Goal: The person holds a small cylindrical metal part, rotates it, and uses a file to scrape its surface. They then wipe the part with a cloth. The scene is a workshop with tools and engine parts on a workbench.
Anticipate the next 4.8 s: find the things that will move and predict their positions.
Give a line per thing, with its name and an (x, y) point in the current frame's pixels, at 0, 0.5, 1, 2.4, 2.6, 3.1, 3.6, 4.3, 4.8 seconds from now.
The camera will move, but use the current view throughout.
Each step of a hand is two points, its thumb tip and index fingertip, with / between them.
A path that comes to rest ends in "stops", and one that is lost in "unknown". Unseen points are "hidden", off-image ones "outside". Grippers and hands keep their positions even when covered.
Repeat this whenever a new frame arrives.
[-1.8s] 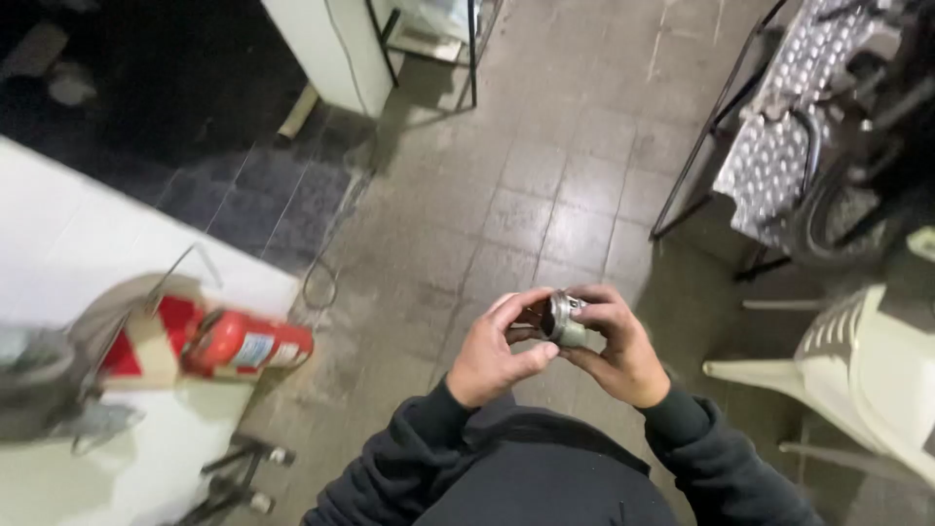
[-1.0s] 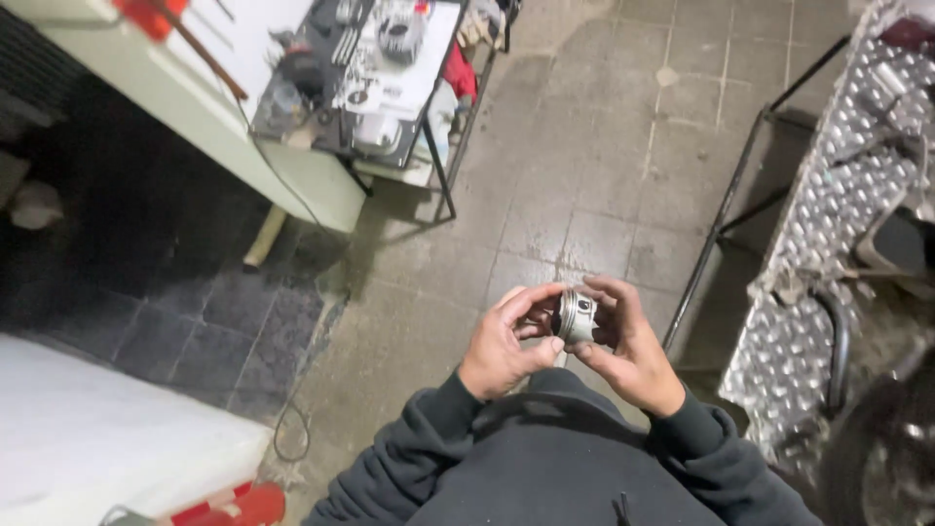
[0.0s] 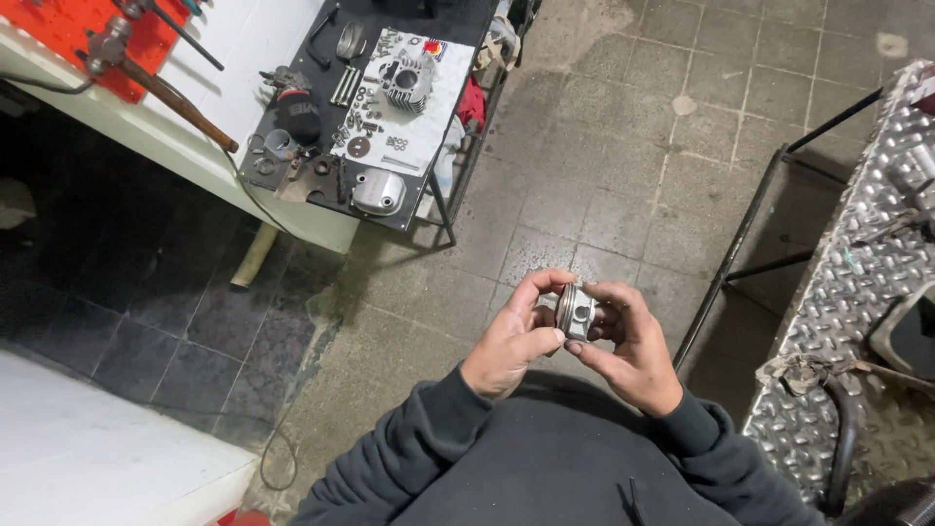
left hand: (556, 338)/(567, 279) (561, 335)/(570, 266) (567, 335)/(573, 270) (569, 314)/(574, 272) (566, 312)/(573, 270) (561, 305)/(573, 272) (561, 324)/(576, 274) (567, 337)/(575, 287) (561, 317)/(571, 284)
right hand: (572, 348)/(588, 289) (580, 332)/(592, 276) (586, 331)/(590, 281) (583, 334)/(596, 289) (582, 333)/(596, 288) (576, 344)/(591, 292) (594, 332)/(600, 289) (583, 343)/(587, 296) (573, 351)/(585, 295)

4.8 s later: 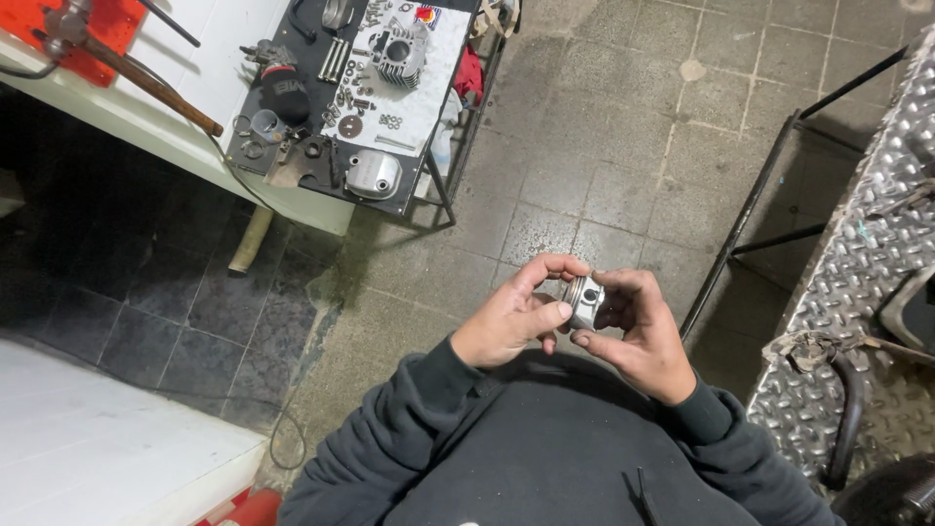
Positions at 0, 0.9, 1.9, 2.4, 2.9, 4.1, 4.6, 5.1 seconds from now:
small metal piston: (584, 302) (592, 304) (583, 309) (580, 306) (569, 302) (565, 302) stops
left hand: (569, 307)/(583, 270) (574, 328)/(592, 281) (565, 329)/(587, 285) (564, 320)/(581, 283) (560, 316)/(567, 279) (554, 313)/(560, 288) (555, 314)/(559, 285) (551, 320)/(556, 288)
right hand: (580, 338)/(598, 279) (597, 324)/(602, 282) (601, 302)/(583, 293) (579, 333)/(595, 287) (584, 306)/(577, 281) (565, 326)/(576, 284) (567, 312)/(571, 277) (567, 308)/(567, 277)

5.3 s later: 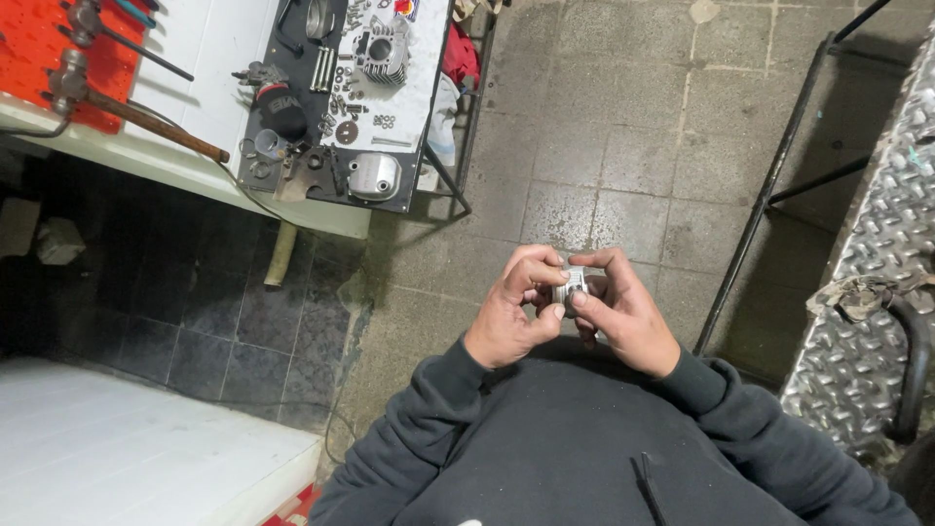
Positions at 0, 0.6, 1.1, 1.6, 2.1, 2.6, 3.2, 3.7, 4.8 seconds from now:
small metal piston: (570, 286) (571, 297) (567, 294) (563, 296) (557, 294) (560, 295) (566, 297) (566, 299) (567, 306)
left hand: (560, 310)/(561, 278) (571, 334)/(560, 271) (562, 322)/(553, 262) (553, 311)/(543, 267) (549, 306)/(537, 268) (550, 312)/(540, 264) (560, 324)/(546, 269) (557, 318)/(543, 267) (554, 314)/(544, 273)
right hand: (576, 296)/(574, 263) (584, 301)/(577, 269) (577, 312)/(576, 270) (570, 315)/(570, 269) (564, 320)/(568, 272) (566, 321)/(573, 272) (573, 318)/(577, 272) (569, 330)/(575, 278) (570, 337)/(577, 286)

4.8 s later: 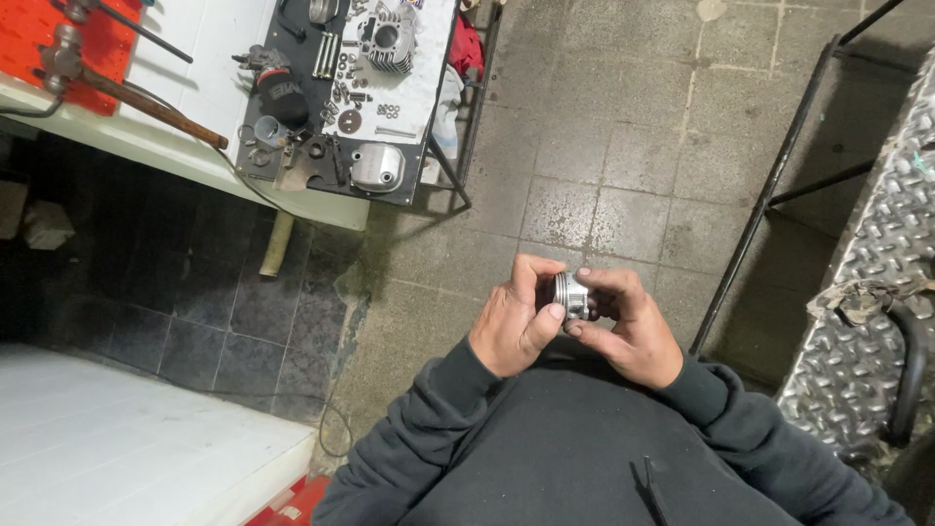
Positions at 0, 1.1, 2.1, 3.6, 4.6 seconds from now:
small metal piston: (573, 298) (581, 291) (602, 290) (714, 38) outside
left hand: (560, 307)/(550, 263) (562, 309)/(558, 253) (582, 323)/(582, 251) (718, 50)/(719, 14) outside
right hand: (573, 329)/(584, 278) (586, 322)/(598, 270) (613, 316)/(625, 264) (751, 67)/(757, 30) outside

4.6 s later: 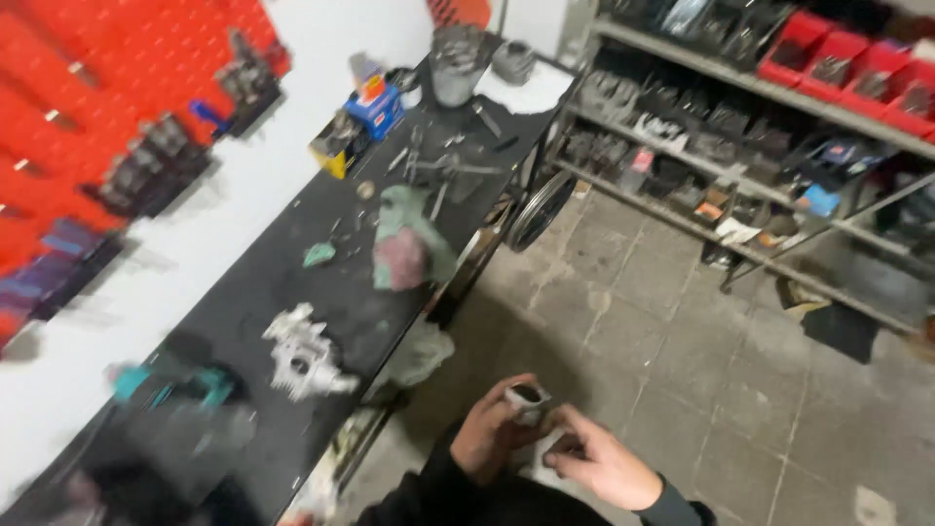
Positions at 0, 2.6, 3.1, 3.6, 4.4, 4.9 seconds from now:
small metal piston: (526, 403) hidden (560, 4) outside outside outside
right hand: (552, 457)/(547, 433) outside outside outside outside outside

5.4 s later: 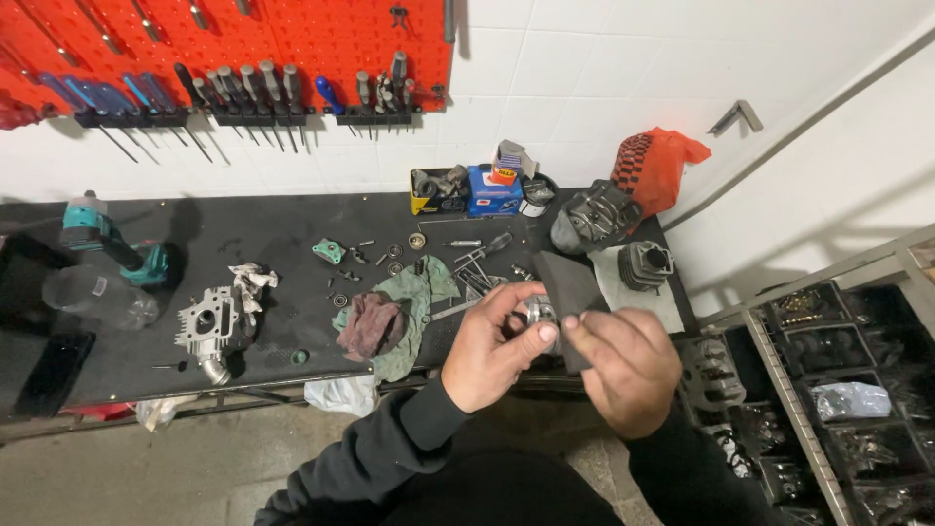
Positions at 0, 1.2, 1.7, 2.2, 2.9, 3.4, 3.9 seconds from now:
dark sandpaper sheet: (573, 302) (550, 281) (569, 297) (552, 299) (554, 292) (553, 305) (552, 319)
left hand: (552, 328)/(547, 295) (527, 325)/(529, 291) (537, 345)/(535, 289) (536, 343)/(520, 274) (546, 362)/(525, 289) (544, 361)/(524, 295) (538, 366)/(524, 303)
right hand: (591, 343)/(571, 308) (583, 320)/(569, 289) (579, 327)/(583, 308) (566, 337)/(556, 305) (574, 336)/(563, 301) (570, 340)/(561, 308) (571, 355)/(562, 324)

